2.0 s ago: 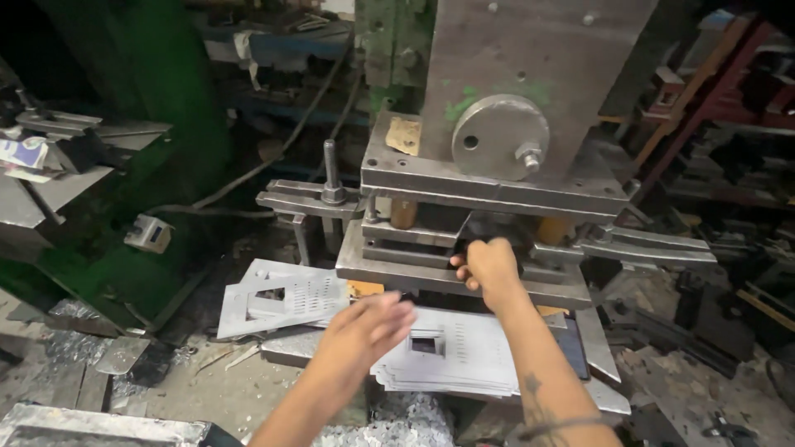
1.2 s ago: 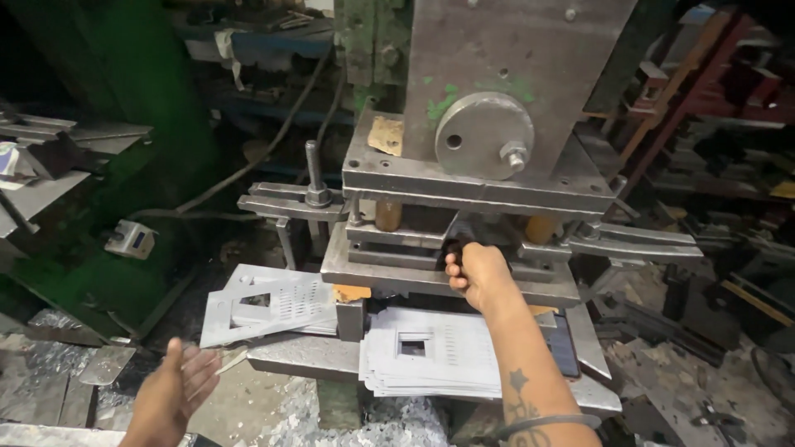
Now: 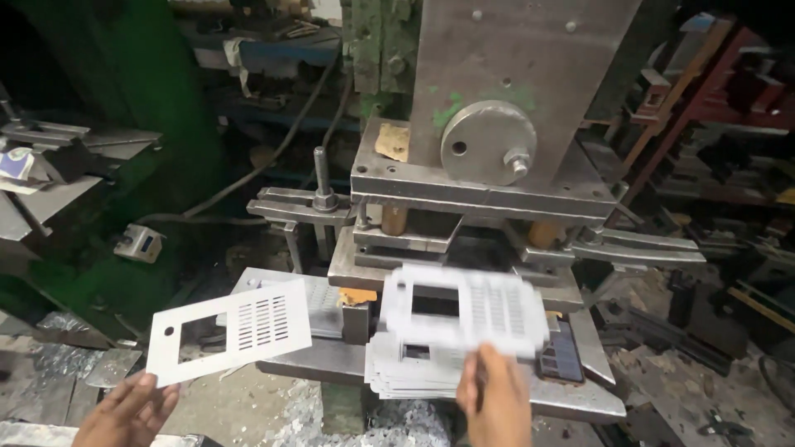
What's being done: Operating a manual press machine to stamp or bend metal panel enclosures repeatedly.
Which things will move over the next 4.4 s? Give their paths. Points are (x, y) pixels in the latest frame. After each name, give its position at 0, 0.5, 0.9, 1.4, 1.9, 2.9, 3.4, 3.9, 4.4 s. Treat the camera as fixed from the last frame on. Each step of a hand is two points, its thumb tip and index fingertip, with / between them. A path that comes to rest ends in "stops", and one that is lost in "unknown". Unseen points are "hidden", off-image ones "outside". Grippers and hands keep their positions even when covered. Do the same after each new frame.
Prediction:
vented metal panel: (463, 310) (439, 356) (439, 356) (439, 356) (439, 356) (439, 356) hidden hidden hidden
vented metal panel: (231, 332) (457, 292) (465, 247) (467, 248) (470, 247) (471, 256) (459, 319) (445, 352) (445, 352)
vented metal panel: (288, 298) (288, 298) (288, 298) (288, 298) (288, 298) (285, 308) (257, 331) (310, 287) (460, 293)
left hand: (146, 380)/(154, 376) (377, 302)/(384, 301) (316, 332)/(329, 329) (192, 353)/(203, 348) (223, 315)/(207, 323) (223, 335)/(208, 332) (183, 372)/(191, 373) (249, 343)/(263, 339) (386, 304)/(401, 307)
right hand: (489, 346)/(477, 358) (460, 336)/(441, 327) (466, 251)/(457, 259) (472, 260)/(466, 252) (468, 262)/(461, 255) (464, 264)/(454, 261) (488, 349)/(478, 351) (436, 382)/(425, 379) (473, 334)/(457, 334)

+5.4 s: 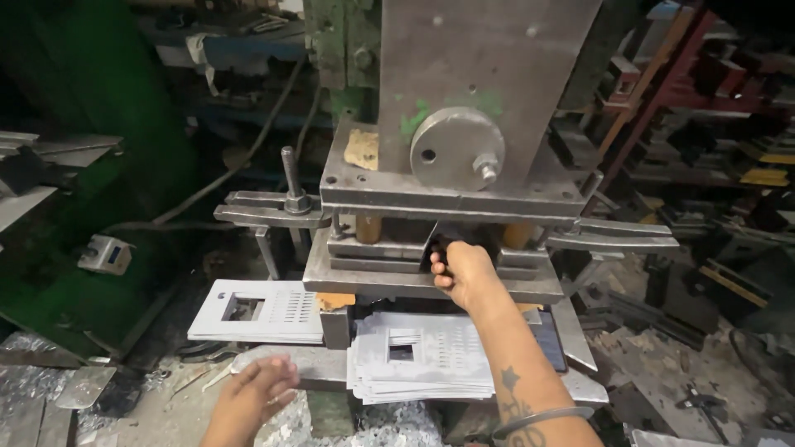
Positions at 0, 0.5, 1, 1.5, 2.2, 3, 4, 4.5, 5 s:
vented metal panel: (452, 243) (456, 246) (431, 356) hidden hidden hidden hidden hidden hidden
stack of vented metal panels: (425, 358) (425, 358) (425, 358) (418, 363) (433, 393) (424, 411) (428, 312) (428, 319) (432, 337)
left hand: (277, 362)/(285, 362) (250, 435)/(263, 429) (374, 352)/(372, 343) (441, 328)/(412, 330) (417, 382)/(384, 366) (421, 421)/(403, 410) (412, 348)/(388, 300) (421, 366)/(378, 301) (417, 383)/(367, 309)
right hand: (445, 252)/(438, 250) (461, 262)/(453, 258) (432, 421)/(429, 444) (442, 417)/(420, 429) (449, 371)/(429, 369) (444, 407)/(443, 386) (442, 351)/(455, 315) (444, 371)/(442, 335) (462, 385)/(468, 319)

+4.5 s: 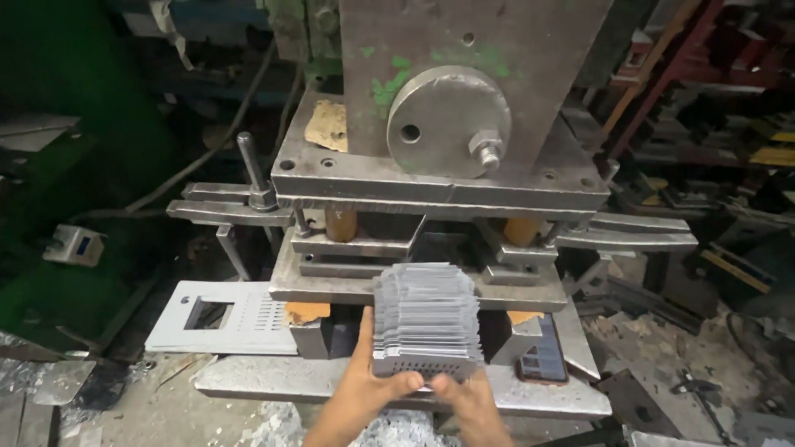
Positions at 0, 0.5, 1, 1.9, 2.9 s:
stack of vented metal panels: (425, 325) (430, 348) (427, 328) (428, 334) (419, 392)
left hand: (417, 383)/(368, 304) (413, 401)/(357, 313) (417, 388)/(378, 304) (408, 389)/(390, 300) (394, 426)/(383, 387)
right hand: (444, 385)/(441, 339) (465, 407)/(471, 324) (441, 388)/(441, 331) (447, 378)/(457, 316) (417, 435)/(439, 387)

